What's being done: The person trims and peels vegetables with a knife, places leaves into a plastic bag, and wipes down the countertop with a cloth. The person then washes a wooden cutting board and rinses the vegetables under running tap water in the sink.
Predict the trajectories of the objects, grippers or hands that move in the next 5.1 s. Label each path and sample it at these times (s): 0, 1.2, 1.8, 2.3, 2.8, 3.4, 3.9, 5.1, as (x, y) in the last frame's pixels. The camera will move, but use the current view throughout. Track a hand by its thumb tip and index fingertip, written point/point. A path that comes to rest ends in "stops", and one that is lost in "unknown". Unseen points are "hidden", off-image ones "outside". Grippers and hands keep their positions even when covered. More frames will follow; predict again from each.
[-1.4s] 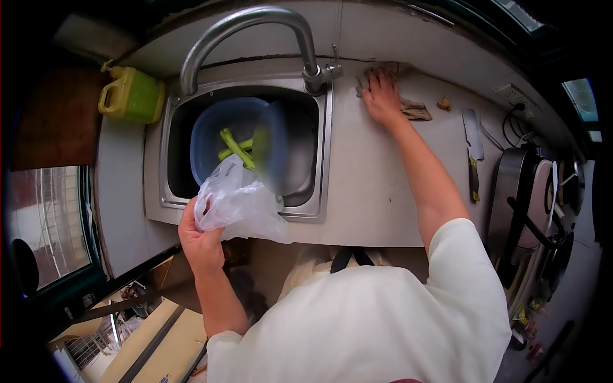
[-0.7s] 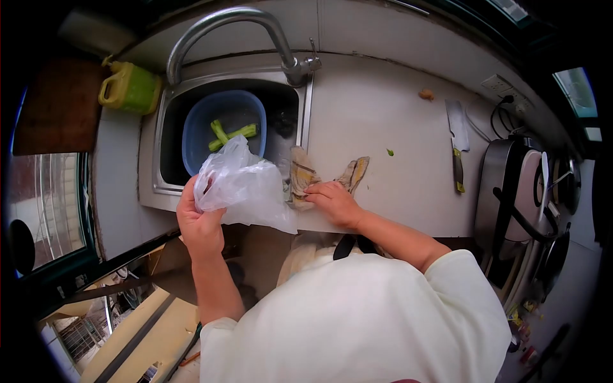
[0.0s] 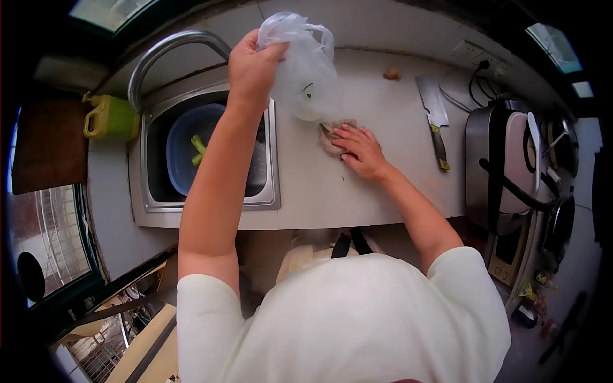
brownish wiping cloth: (337, 137) (351, 173) (351, 173) (387, 169) (428, 148) (384, 83) (398, 136) (444, 187)
cleaver with green and grey handle: (434, 115) (434, 111) (292, 115) (292, 161) (305, 168) (274, 182) (292, 174) (403, 98)
left hand: (285, 42)/(283, 34) (297, 131)/(273, 101) (314, 152)/(317, 145) (275, 201)/(268, 169) (279, 207)/(282, 174) (266, 226)/(260, 195) (278, 223)/(275, 192) (396, 123)/(394, 101)
right hand: (346, 156)/(337, 143) (432, 136)/(443, 135) (376, 181)/(378, 168) (413, 170)/(409, 158) (417, 156)/(434, 145) (370, 88)/(372, 73) (415, 135)/(411, 126) (441, 208)/(449, 192)

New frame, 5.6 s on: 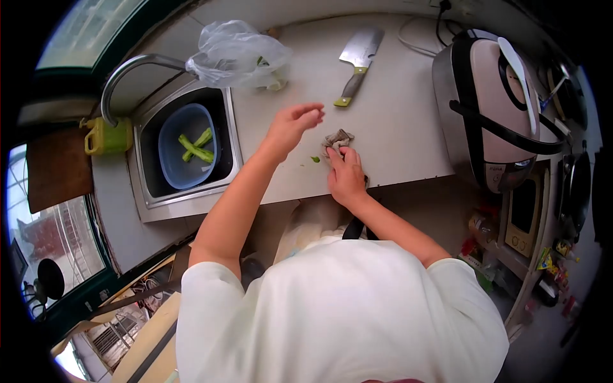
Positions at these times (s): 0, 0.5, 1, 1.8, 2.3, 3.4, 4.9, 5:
brownish wiping cloth: (337, 143) (302, 147) (291, 119) (268, 144) (304, 131) (307, 203) (247, 200) (253, 186)
left hand: (315, 111)/(321, 106) (299, 189)/(318, 196) (306, 188)/(325, 194) (303, 186)/(326, 192) (307, 191)/(324, 194) (304, 187)/(319, 189) (244, 212)/(258, 207) (236, 216)/(250, 209)
right hand: (337, 169)/(332, 149) (305, 162)/(297, 146) (302, 130)/(302, 111) (273, 146)/(266, 143) (306, 128)/(312, 112) (314, 208)/(297, 205) (238, 204)/(229, 196) (242, 195)/(235, 186)

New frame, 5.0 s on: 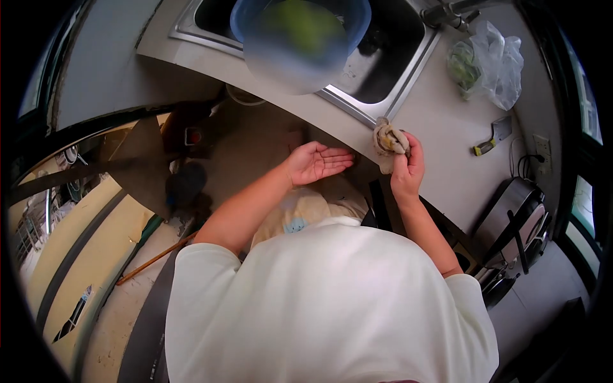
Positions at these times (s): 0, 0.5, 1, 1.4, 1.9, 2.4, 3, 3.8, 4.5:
brownish wiping cloth: (390, 143) (201, 53) outside (189, 71) (400, 177) (463, 170) stops
small green vegetable scrap: (420, 162) (420, 162) (420, 162) (420, 162) (420, 162) (420, 162) (420, 162) (420, 162) (322, 149)
left hand: (325, 147)/(347, 152) (244, 153)/(265, 142) (218, 195)/(227, 180) (226, 185)/(239, 170) (289, 211)/(304, 198) (308, 237)/(321, 224) (283, 230)/(293, 222) (268, 207)/(280, 203) (255, 190)/(264, 185)
right hand: (395, 151)/(393, 134) (194, 57)/(196, 44) outside (175, 68)/(170, 71) (413, 182)/(401, 181) (480, 210)/(486, 201) (319, 209)/(318, 206) (303, 199)/(303, 198) (318, 150)/(323, 149)

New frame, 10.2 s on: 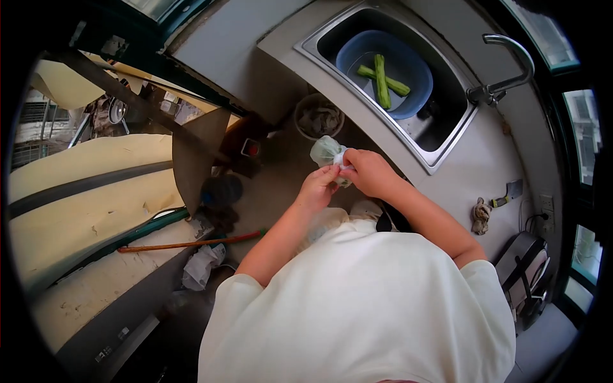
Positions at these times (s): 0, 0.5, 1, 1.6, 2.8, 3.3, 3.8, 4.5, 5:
translucent plastic bag: (330, 156) (305, 163) (313, 172) (299, 114) hidden hidden hidden hidden hidden
cleaver with green and grey handle: (509, 193) (509, 193) (509, 193) (509, 193) (510, 193) (518, 180) (430, 92) (412, 66) (406, 77)
left hand: (335, 167)/(342, 165) (321, 178)/(320, 153) (319, 173)/(313, 148) (288, 192)/(283, 182) (456, 187)/(454, 176) (468, 185)/(464, 183) (441, 109)/(442, 116) (425, 80)/(428, 85) (412, 56)/(414, 57)
right hand: (343, 173)/(348, 165) (318, 162)/(323, 155) (310, 174)/(312, 168) (303, 162)/(301, 157) (505, 200)/(513, 207) (509, 203)/(515, 200) (509, 124)/(508, 109) (493, 139)/(497, 128) (481, 164)/(484, 155)

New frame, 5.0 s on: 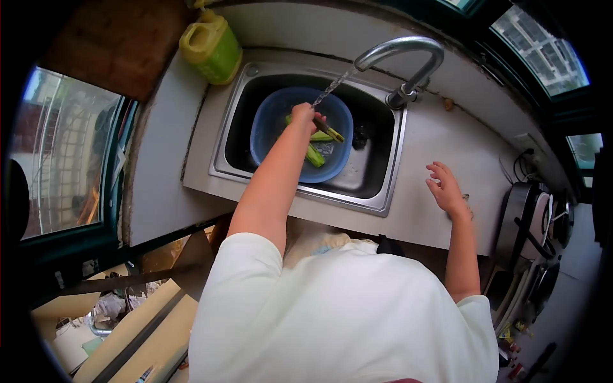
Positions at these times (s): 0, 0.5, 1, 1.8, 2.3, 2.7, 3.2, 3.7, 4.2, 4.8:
brownish wiping cloth: (466, 204) (466, 204) (466, 204) (466, 204) (461, 200) (439, 163) (426, 129) (494, 166) (500, 156) (500, 156)
cleaver with green and grey handle: (321, 126) (314, 134) (301, 121) (289, 142) (315, 144) (325, 155) (349, 169) (363, 156) (399, 148) (364, 139)
left hand: (312, 108)/(314, 107) (318, 112)/(318, 118) (282, 147)/(286, 133) (267, 141)/(272, 146) (289, 136)/(293, 140) (289, 156)/(293, 158) (305, 173)/(308, 172) (325, 155)/(326, 157) (380, 175)/(347, 151) (131, 81)/(105, 82)
right hand: (430, 181)/(430, 167) (433, 207)/(434, 197) (434, 175)/(434, 162) (424, 142)/(425, 127) (464, 206)/(469, 200) (437, 161)/(442, 152) (424, 127)/(424, 116) (495, 172)/(501, 165) (416, 180)/(400, 168) (383, 173)/(378, 160)

